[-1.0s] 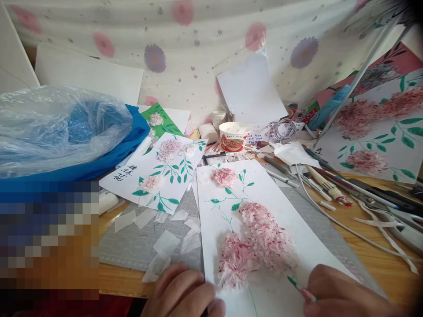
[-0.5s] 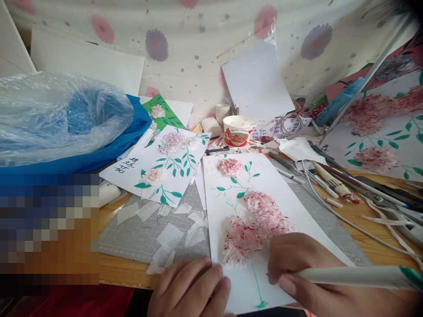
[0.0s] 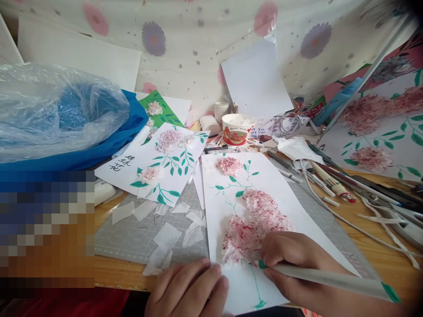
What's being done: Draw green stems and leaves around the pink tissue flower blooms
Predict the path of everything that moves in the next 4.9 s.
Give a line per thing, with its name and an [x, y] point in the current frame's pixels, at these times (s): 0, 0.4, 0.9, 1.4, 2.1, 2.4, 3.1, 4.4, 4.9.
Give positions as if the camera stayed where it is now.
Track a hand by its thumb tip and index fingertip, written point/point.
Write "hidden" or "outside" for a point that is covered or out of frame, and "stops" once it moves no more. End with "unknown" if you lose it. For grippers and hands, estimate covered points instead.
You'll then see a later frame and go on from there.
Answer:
right hand: [267, 268]/[279, 275] [267, 263]/[279, 274] [272, 276]/[280, 284] [277, 293]/[291, 302] [276, 284]/[285, 290] [271, 275]/[279, 280] [275, 286]/[285, 295] [275, 291]/[285, 298] [273, 281]/[283, 289]

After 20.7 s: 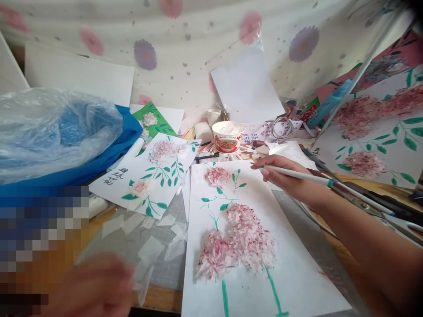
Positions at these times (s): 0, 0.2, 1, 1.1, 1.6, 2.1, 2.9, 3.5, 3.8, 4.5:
white marker with green ends: [299, 175] [276, 179] [274, 186] [273, 186] [288, 182] [243, 190] [246, 199] [250, 198] [251, 197] [250, 200]
right hand: [259, 170]/[254, 167] [253, 177]/[249, 173] [248, 183]/[243, 179] [248, 184]/[243, 181] [251, 186]/[249, 184] [222, 204]/[228, 203] [224, 213]/[230, 214] [227, 211]/[231, 212] [227, 209]/[233, 209] [226, 214]/[233, 216]

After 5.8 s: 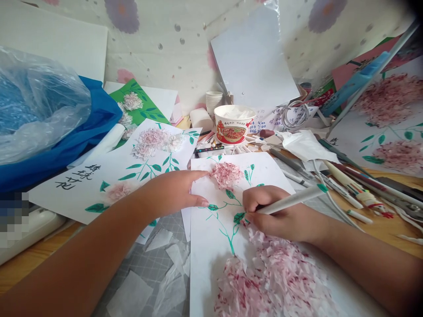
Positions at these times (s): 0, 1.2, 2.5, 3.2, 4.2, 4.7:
white marker with green ends: [287, 203] [288, 200] [276, 199] [277, 199] [278, 200] [280, 195]
right hand: [251, 218]/[263, 221] [248, 218]/[259, 221] [243, 221]/[254, 222] [244, 221]/[252, 222] [245, 220]/[255, 221] [245, 217]/[256, 218]

